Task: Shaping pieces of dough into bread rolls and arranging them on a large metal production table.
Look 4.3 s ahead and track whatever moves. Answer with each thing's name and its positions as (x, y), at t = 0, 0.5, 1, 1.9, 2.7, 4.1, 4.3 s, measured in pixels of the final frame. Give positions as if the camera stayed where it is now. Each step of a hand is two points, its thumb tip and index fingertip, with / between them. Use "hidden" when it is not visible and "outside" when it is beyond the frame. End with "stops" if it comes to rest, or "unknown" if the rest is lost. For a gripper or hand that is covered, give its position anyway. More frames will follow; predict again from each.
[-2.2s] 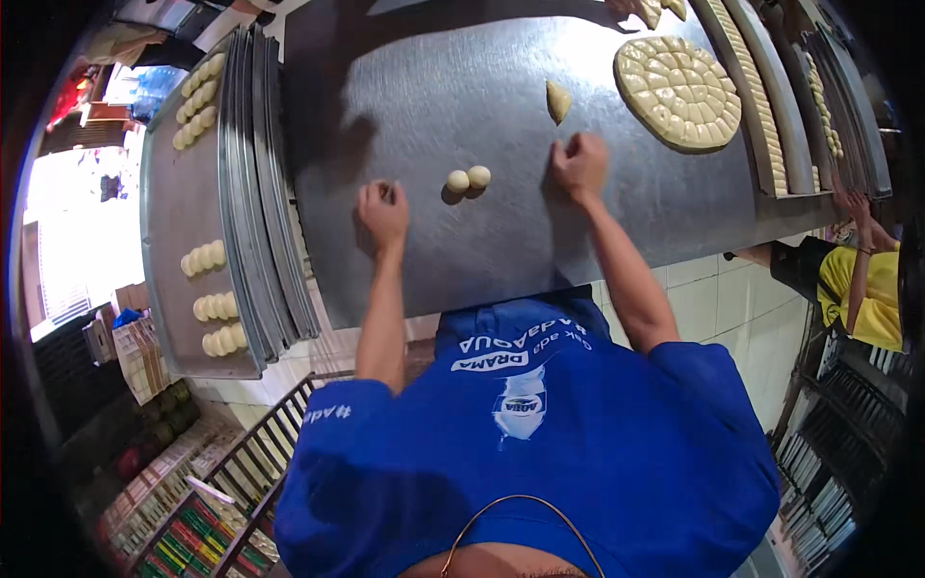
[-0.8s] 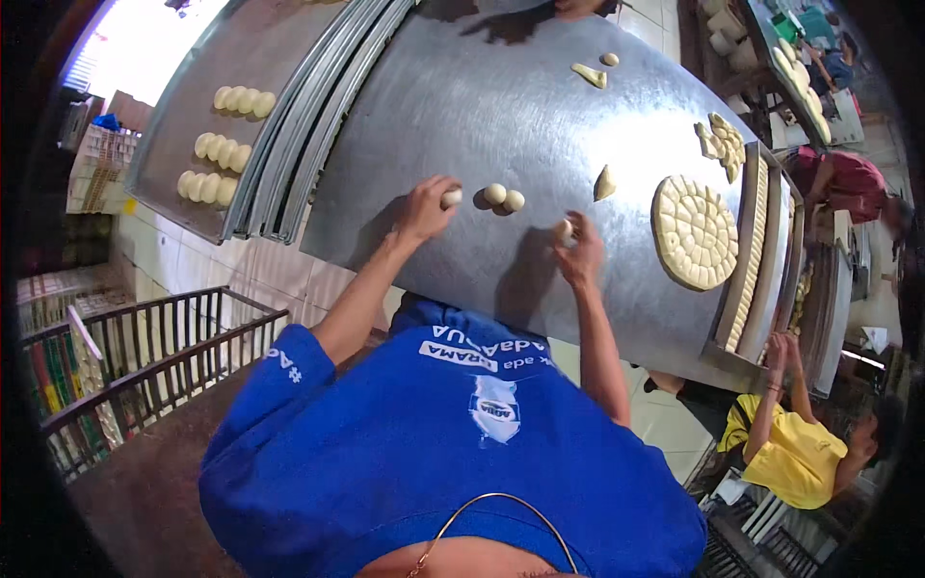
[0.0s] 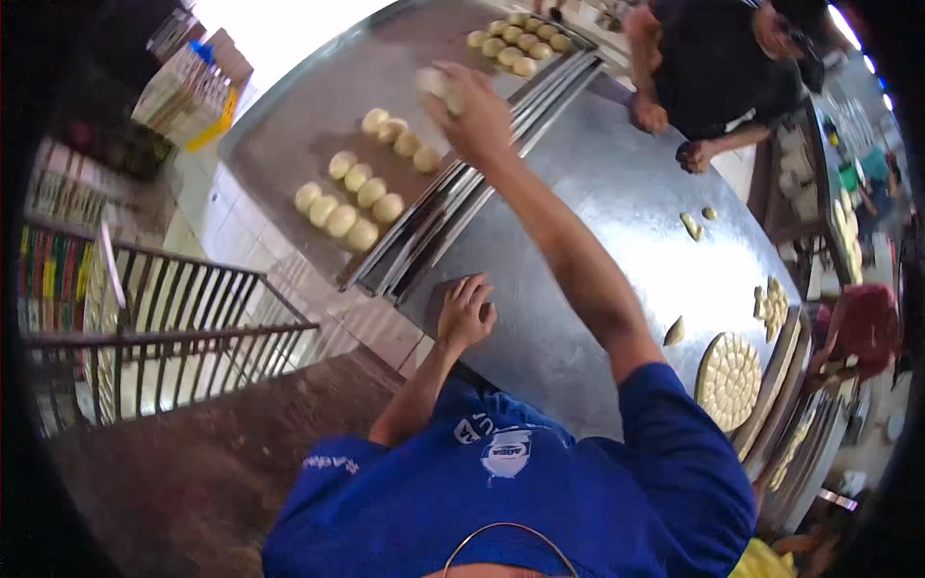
round dough ball: (438, 87) (418, 101) stops
round dough ball: (448, 95) (433, 113) stops
round dough ball: (428, 79) (401, 91) stops
round dough ball: (457, 104) (447, 124) stops
round dough ball: hidden hidden hidden hidden (514, 326) (595, 363) (595, 363)
left hand: (491, 303)/(491, 287) (475, 302)/(479, 286) (578, 320)/(587, 295) (515, 288)/(501, 273) (505, 311)/(511, 309) (521, 356)/(524, 342) (515, 361)/(517, 346)
right hand: (430, 99)/(440, 68) (608, 258)/(625, 245) (748, 313)/(760, 327) (623, 344)/(635, 345) (608, 380)/(611, 379) (756, 333)/(760, 341) (769, 308)/(763, 326)

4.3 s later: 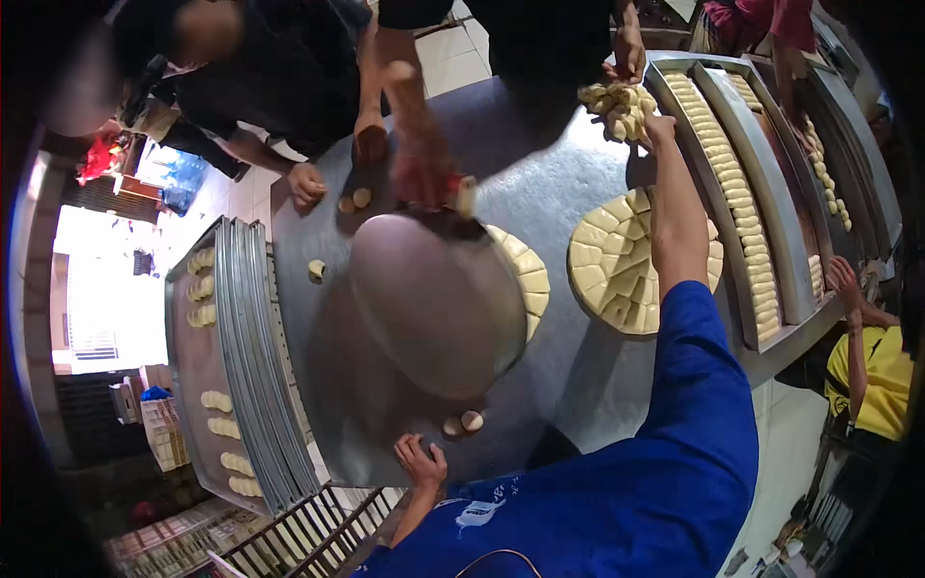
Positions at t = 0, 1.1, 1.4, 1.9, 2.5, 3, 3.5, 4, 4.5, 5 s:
round dough ball: (452, 426) (452, 426) (452, 426) (452, 426) (452, 426) (449, 420) (295, 459) (203, 468) stops
small dough piece: (471, 420) (471, 420) (471, 420) (471, 420) (471, 420) (467, 412) (306, 455) (211, 465) stops
round dough ball: hidden (373, 435) (394, 434) (430, 433) (436, 437) (440, 414) (279, 458) (196, 468) stops
round dough ball: hidden hidden hidden hidden (549, 381) (413, 431) (293, 457) (216, 465) stops
left hand: (434, 444)/(423, 434) (388, 421)/(376, 420) (429, 426)/(425, 421) (434, 419)/(432, 414) (446, 429)/(440, 423) (410, 431)/(394, 416) (368, 436)/(357, 434) (374, 443)/(365, 438) (366, 442)/(363, 438) (418, 409)/(414, 405)
right hand: (642, 107)/(664, 124) (570, 386)/(583, 383) (519, 400)/(520, 401) (533, 397)/(535, 398) (544, 390)/(539, 378) (478, 407)/(454, 386) (300, 455)/(289, 437) (200, 453)/(205, 445) (464, 373)/(470, 364) (531, 300)/(541, 307)

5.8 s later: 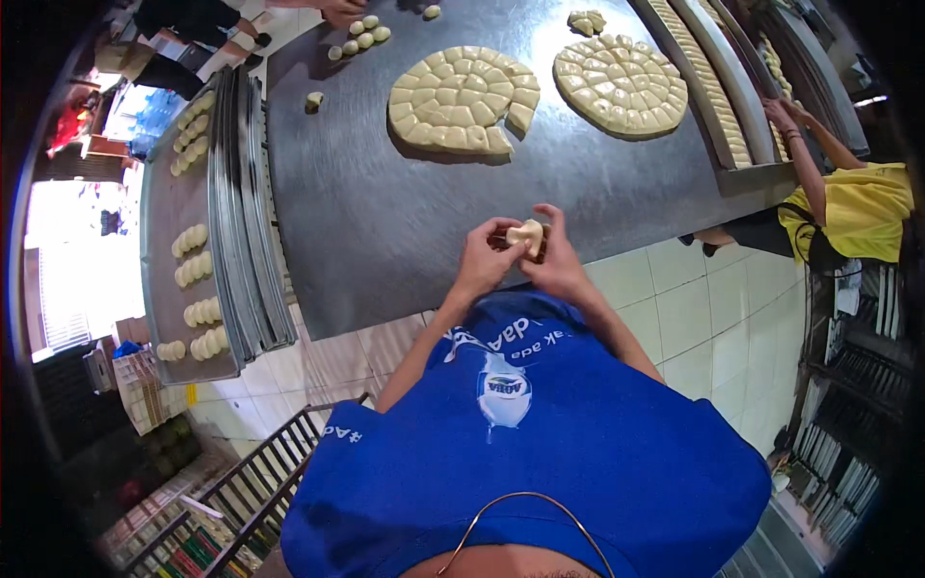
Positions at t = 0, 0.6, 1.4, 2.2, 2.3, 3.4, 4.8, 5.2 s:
small dough piece: (526, 236) (495, 215) (455, 189) stops
small dough piece: hidden hidden hidden (476, 248) (483, 236) (528, 150) stops
small dough piece: hidden hidden hidden hidden hidden hidden (344, 232) (414, 176)
small dough piece: hidden hidden hidden hidden hidden (478, 141) (500, 163) (493, 159)
left hand: (520, 250)/(519, 231) (448, 274)/(431, 253) (397, 258)/(388, 240) (495, 260)/(476, 236) (482, 263)/(458, 236) (423, 238)/(412, 209) (329, 235)/(344, 204) (432, 233)/(426, 219)
right hand: (525, 256)/(524, 226) (435, 267)/(440, 260) (504, 140)/(518, 143) (489, 265)/(481, 243) (467, 271)/(462, 256) (473, 141)/(486, 147) (484, 185)/(482, 154) (536, 128)/(545, 127)

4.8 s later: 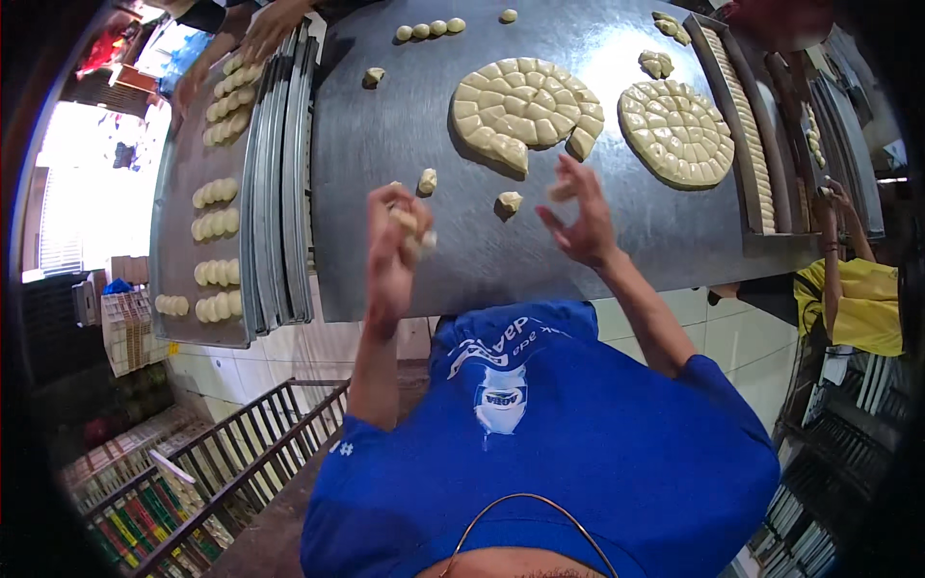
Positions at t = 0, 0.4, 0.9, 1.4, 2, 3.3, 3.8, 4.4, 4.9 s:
small dough piece: (410, 227) (470, 179) stops
small dough piece: hidden hidden hidden hidden (365, 236) (377, 215) stops
small dough piece: hidden hidden hidden hidden hidden hidden (374, 237) (418, 220) (418, 220)
small dough piece: hidden hidden hidden hidden hidden hidden (605, 126) (599, 139) (593, 151)
small dough piece: hidden hidden hidden hidden hidden hidden hidden (562, 145) (510, 278)
left hand: (394, 227)/(414, 197) (475, 239)/(469, 223) (467, 241)/(468, 230) (512, 286)/(493, 253) (369, 237)/(357, 214) (495, 291)/(486, 257) (386, 239)/(397, 225) (461, 252)/(459, 233) (547, 286)/(535, 260)
right hand: (545, 206)/(550, 175) (589, 156)/(596, 156) (486, 245)/(482, 212) (476, 284)/(482, 279) (472, 254)/(460, 228) (476, 292)/(474, 282) (582, 153)/(594, 112) (559, 146)/(567, 144) (511, 282)/(505, 265)

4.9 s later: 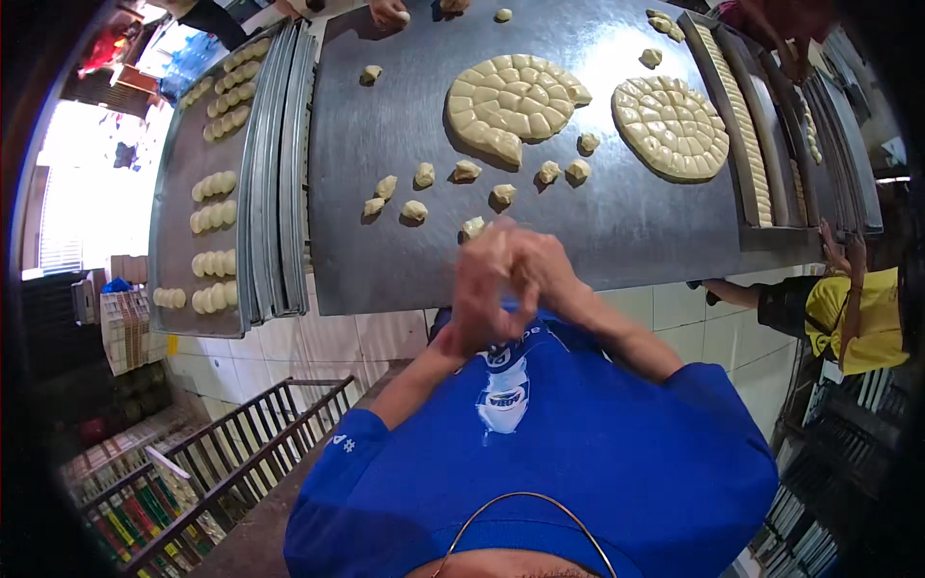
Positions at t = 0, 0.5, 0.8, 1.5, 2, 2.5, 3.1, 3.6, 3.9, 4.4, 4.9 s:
small dough piece: (548, 172) (548, 172) (548, 172) (548, 172) (548, 172) (548, 172) (548, 172) (548, 172) (548, 172) (548, 172) (510, 217)
small dough piece: (473, 227) (473, 227) (473, 227) (473, 227) (473, 228) (449, 268) hidden hidden hidden (510, 241) (511, 243)
small dough piece: (503, 264) (573, 339) (543, 210) (543, 220) (543, 208) (574, 252) hidden hidden hidden (527, 238) (533, 243)
small dough piece: hidden (387, 406) (413, 266) (533, 327) hidden hidden hidden hidden hidden hidden hidden
left hand: (541, 272)/(528, 246) (468, 417)/(460, 417) (408, 268)/(409, 242) (518, 335)/(512, 326) (481, 229)/(467, 202) (454, 279)/(458, 278) (469, 277)/(469, 272) (457, 264)/(460, 259) (501, 238)/(501, 237) (514, 255)/(509, 222) (496, 237)/(487, 218)
right hand: (506, 272)/(500, 255) (533, 353)/(541, 351) (542, 246)/(537, 207) (533, 339)/(529, 328) (546, 221)/(544, 181) (573, 259)/(567, 255) (588, 248)/(591, 249) (595, 229)/(597, 230) (546, 230)/(545, 225) (529, 250)/(523, 225) (514, 233)/(506, 215)

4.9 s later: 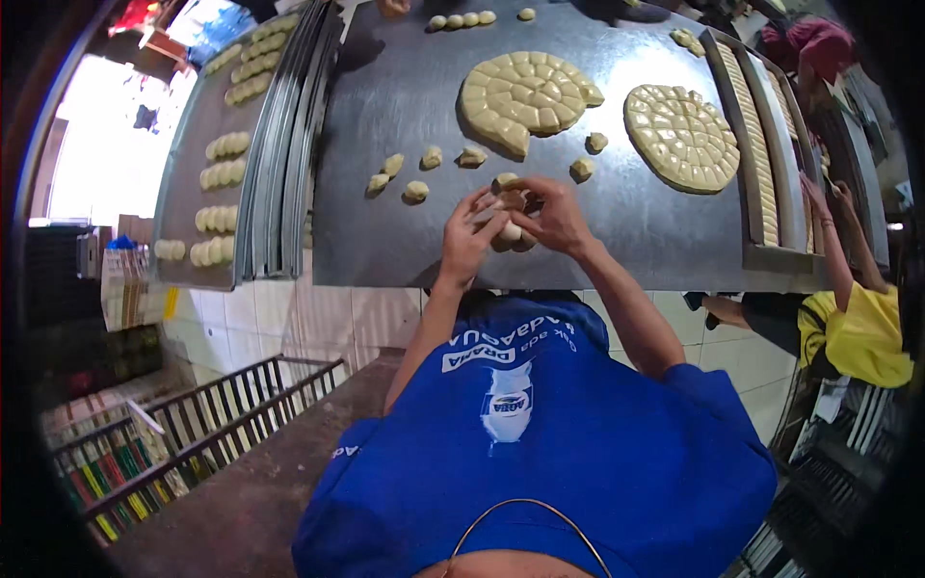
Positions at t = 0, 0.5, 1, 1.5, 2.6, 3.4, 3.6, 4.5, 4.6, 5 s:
small dough piece: (581, 168) (581, 168) (574, 174) hidden hidden (554, 237) stops
small dough piece: (510, 201) (585, 363) hidden hidden hidden hidden hidden hidden hidden hidden
small dough piece: (377, 182) (377, 182) (377, 182) (377, 182) (377, 182) (377, 182) (377, 182) (379, 184) (385, 190) (390, 249)
small dough piece: (416, 191) (416, 191) (430, 196) hidden hidden (492, 232) stops
small dough piece: (597, 142) (597, 142) (597, 142) (597, 142) (597, 142) (597, 142) (597, 142) (602, 142) (596, 144) (624, 219)
left hand: (494, 220)/(488, 201) (486, 342)/(491, 346) (441, 200)/(438, 192) (422, 245)/(409, 237) (410, 218)/(410, 213) (482, 226)/(481, 196) (482, 205)/(477, 184) (388, 182)/(371, 170) (394, 186)/(384, 177) (395, 250)/(396, 246)
right hand: (513, 218)/(507, 200) (568, 378)/(564, 366) (572, 189)/(567, 173) (603, 234)/(612, 230) (618, 197)/(619, 196) (532, 198)/(528, 180) (508, 194)/(498, 182) (596, 146)/(603, 129) (587, 157)/(589, 144) (623, 219)/(621, 221)

